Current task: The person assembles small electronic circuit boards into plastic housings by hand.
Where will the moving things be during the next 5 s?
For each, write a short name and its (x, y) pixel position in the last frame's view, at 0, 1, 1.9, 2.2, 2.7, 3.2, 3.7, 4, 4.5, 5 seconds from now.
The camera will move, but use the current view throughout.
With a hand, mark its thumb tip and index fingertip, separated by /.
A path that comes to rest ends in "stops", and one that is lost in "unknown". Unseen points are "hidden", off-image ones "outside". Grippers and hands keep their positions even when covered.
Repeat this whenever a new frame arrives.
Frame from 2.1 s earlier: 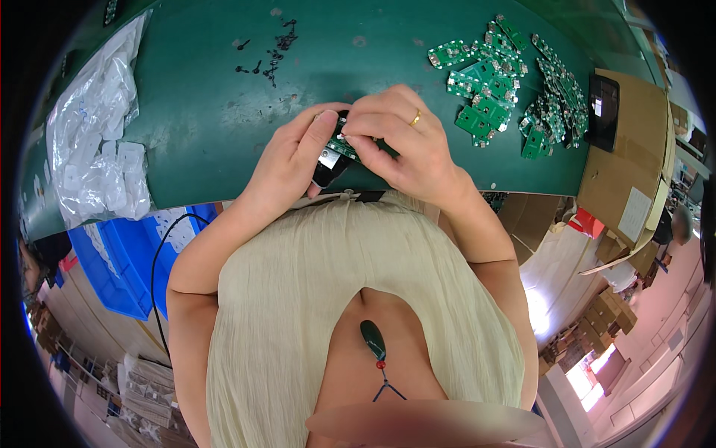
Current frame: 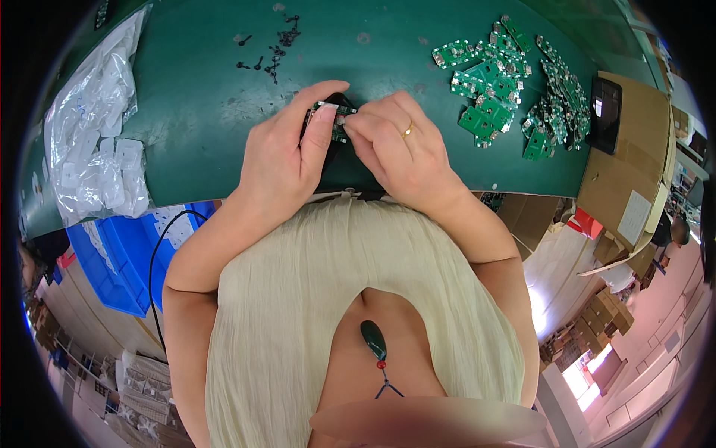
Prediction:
black plastic housing: (333, 129) (341, 150) (338, 149) (336, 153) (330, 142) (329, 110) (321, 112) (321, 111) (333, 105) (309, 91)
green circuit board: (336, 121) (340, 139) (345, 134) (350, 131) (351, 112) (335, 108) (329, 119) (334, 123) (333, 105) (314, 90)
left hand: (331, 108)/(340, 89) (340, 117)/(353, 117) (339, 111)/(348, 106) (335, 108)/(350, 101) (296, 85)/(354, 88) (317, 84)/(342, 70) (320, 107)/(334, 77) (326, 107)/(329, 79) (300, 85)/(335, 69) (303, 85)/(305, 57)
right hand: (362, 132)/(361, 119) (365, 159)/(359, 146) (364, 135)/(366, 128) (368, 148)/(365, 107) (369, 144)/(363, 97) (342, 154)/(349, 132) (341, 163)/(337, 102) (344, 151)/(350, 117) (352, 110)/(349, 102) (334, 106)/(321, 95)

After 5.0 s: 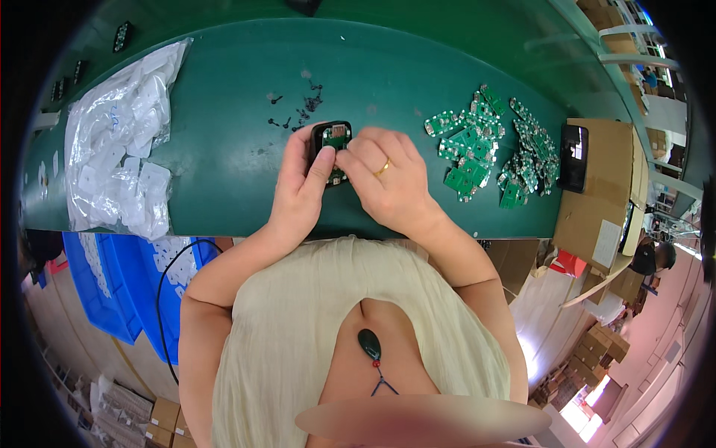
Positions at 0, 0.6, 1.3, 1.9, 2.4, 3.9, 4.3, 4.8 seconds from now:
black plastic housing: (330, 151) (322, 134) (311, 133) (227, 19) (206, 3) (199, 10) (190, 13) (192, 12)
green circuit board: (335, 151) (323, 134) (311, 133) (227, 18) (205, 1) (198, 9) (192, 11) (191, 11)
black plastic housing with wire: (303, 6) (303, 6) (303, 6) (303, 6) (309, 1) (449, 17) (444, 10) (477, 29)
left hand: (327, 145)/(328, 122) (325, 137)/(315, 106) (312, 130)/(303, 105) (217, 16)/(219, 9) (203, 5)/(204, 15) (205, 2)/(199, 2) (196, 7)/(192, 3) (177, 7)/(187, 9)
right hand: (349, 166)/(342, 156) (331, 153)/(336, 100) (323, 147)/(321, 97) (293, 15)/outside (320, 0)/outside (450, 26)/(461, 7) (444, 21)/(457, 4) (476, 38)/(490, 22)

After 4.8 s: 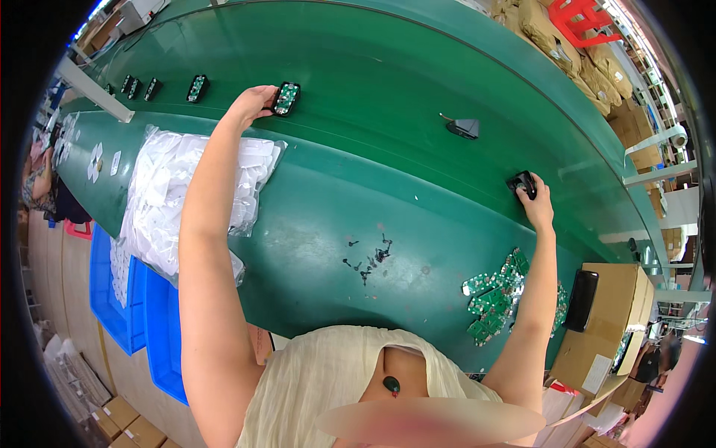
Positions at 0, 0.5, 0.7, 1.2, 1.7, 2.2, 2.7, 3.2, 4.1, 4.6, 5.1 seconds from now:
black plastic housing: (286, 99) (273, 104) stops
green circuit board: (286, 97) (271, 103) stops
black plastic housing: (463, 128) (463, 128) (455, 122) (426, 264) (396, 312) (407, 319) (416, 308) (412, 314) (415, 328) (409, 330) (408, 329)
green circuit board: (478, 284) (478, 284) (478, 284) (478, 284) (478, 284) (465, 270) (449, 294) (425, 313) (410, 306) (412, 311) (412, 313)
left hand: (273, 84)/(281, 89) (327, 81)/(329, 72) (381, 147)/(384, 130) (419, 244)/(428, 225) (388, 295)/(393, 287) (397, 300)/(406, 290) (407, 285)/(413, 281) (408, 284)/(411, 285) (410, 304)/(416, 293) (411, 307)/(413, 303) (411, 308)/(409, 304)
right hand: (519, 189)/(533, 172) (474, 137)/(486, 111) (446, 130)/(459, 116) (443, 261)/(462, 239) (457, 298)/(464, 288) (463, 276)/(475, 267) (456, 303)/(457, 293) (440, 322)/(440, 314) (424, 312)/(431, 305) (431, 307)/(434, 299) (432, 302)/(434, 295)

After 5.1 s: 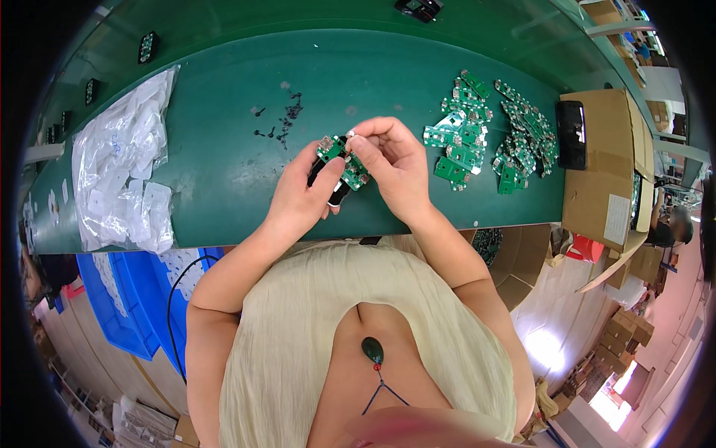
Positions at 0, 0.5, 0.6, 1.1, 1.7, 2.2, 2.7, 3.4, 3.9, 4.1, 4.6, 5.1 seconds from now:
black plastic housing: (333, 177) (319, 181) (321, 182) (319, 177) (321, 171) (317, 161) (324, 182) (316, 169) (313, 189) (307, 209) (303, 240) (327, 224)
green circuit board: (343, 164) (333, 168) (334, 171) (334, 172) (333, 166) (323, 155) (329, 174) (317, 182) (313, 222) (307, 228) (302, 258) (327, 235)
left hand: (340, 159)/(343, 159) (332, 165)/(332, 150) (331, 168)/(333, 150) (334, 170)/(334, 150) (335, 167)/(333, 146) (329, 161)/(326, 143) (312, 146)/(328, 141) (316, 161)/(326, 134) (310, 193)/(309, 159) (287, 209)/(307, 179) (289, 249)/(299, 207) (322, 231)/(321, 195)
right hand: (357, 138)/(357, 130) (361, 162)/(364, 156) (367, 167)/(364, 160) (367, 170)/(357, 161) (363, 179)/(358, 163) (351, 172)/(343, 162) (347, 190)/(312, 133) (331, 218)/(325, 173) (327, 216)/(326, 218) (326, 217)/(323, 223) (327, 245)/(319, 250) (347, 226)/(341, 225)

